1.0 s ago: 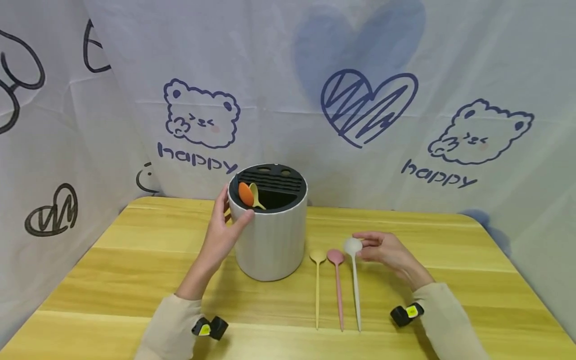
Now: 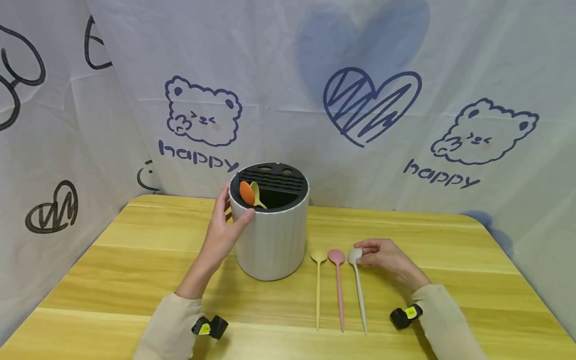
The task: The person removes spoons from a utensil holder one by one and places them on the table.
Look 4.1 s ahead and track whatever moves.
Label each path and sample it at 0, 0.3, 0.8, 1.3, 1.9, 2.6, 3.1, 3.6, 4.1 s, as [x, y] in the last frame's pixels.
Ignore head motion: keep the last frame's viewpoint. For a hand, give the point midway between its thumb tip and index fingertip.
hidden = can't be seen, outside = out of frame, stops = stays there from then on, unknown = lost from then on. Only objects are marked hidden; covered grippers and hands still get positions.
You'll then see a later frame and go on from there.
right hand: [350, 249] [349, 251] [348, 253] [350, 250] [353, 239] [316, 213] [280, 188] [259, 186] [254, 185]

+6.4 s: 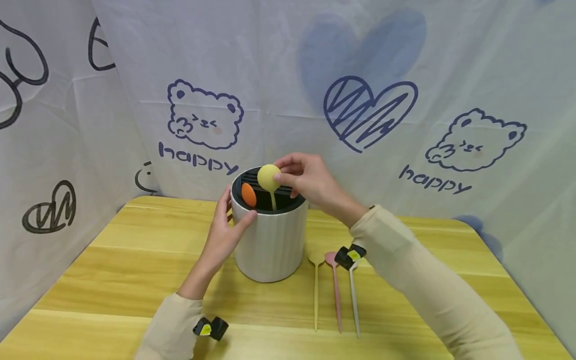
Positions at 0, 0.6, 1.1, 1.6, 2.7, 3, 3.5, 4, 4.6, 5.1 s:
yellow plastic spoon: [270, 182] [278, 174] [282, 167] [298, 152] [307, 210] [308, 225] [316, 258] [325, 275] [342, 279] [359, 285]
right hand: [273, 174] [279, 162] [286, 155] [305, 131] [307, 179] [308, 193] [313, 218] [320, 234] [335, 241] [351, 247]

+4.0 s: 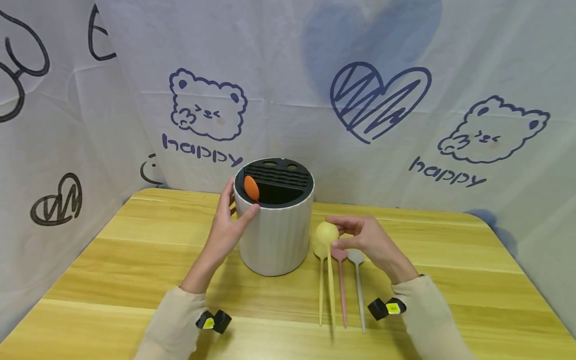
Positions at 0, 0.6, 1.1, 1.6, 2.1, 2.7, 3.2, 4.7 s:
yellow plastic spoon: [330, 270] [347, 275] [365, 281] [381, 282] [382, 283] [383, 282] [381, 285] [382, 288]
right hand: [326, 229] [341, 235] [357, 242] [369, 244] [369, 247] [367, 249] [367, 251] [371, 239]

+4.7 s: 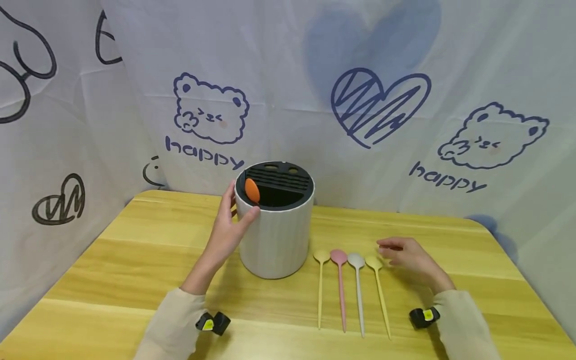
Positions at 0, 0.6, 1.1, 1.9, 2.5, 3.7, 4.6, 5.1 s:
right hand: [370, 243] [358, 239] [348, 233] [316, 189] [283, 183] [253, 189] [260, 188] [265, 186]

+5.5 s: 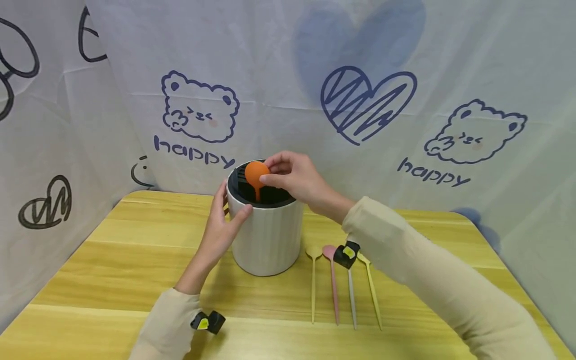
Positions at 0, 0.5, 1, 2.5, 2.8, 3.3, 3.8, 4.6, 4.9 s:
orange plastic spoon: [257, 178] [259, 167] [265, 158] [294, 170] [299, 187] [302, 221] [311, 242] [344, 267] [357, 270]
right hand: [262, 175] [266, 158] [273, 144] [298, 132] [301, 153] [301, 189] [307, 205] [335, 230] [348, 234]

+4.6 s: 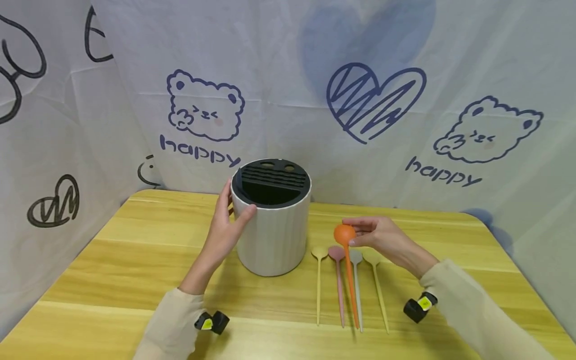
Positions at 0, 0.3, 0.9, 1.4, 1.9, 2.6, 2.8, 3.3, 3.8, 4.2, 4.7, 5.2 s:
orange plastic spoon: [349, 268] [363, 271] [391, 281] [396, 282] [399, 282] [397, 286] stops
right hand: [340, 229] [354, 234] [380, 244] [383, 248] [384, 250] [383, 253] [383, 252] [385, 240] [362, 231] [335, 214] [304, 188] [274, 189]

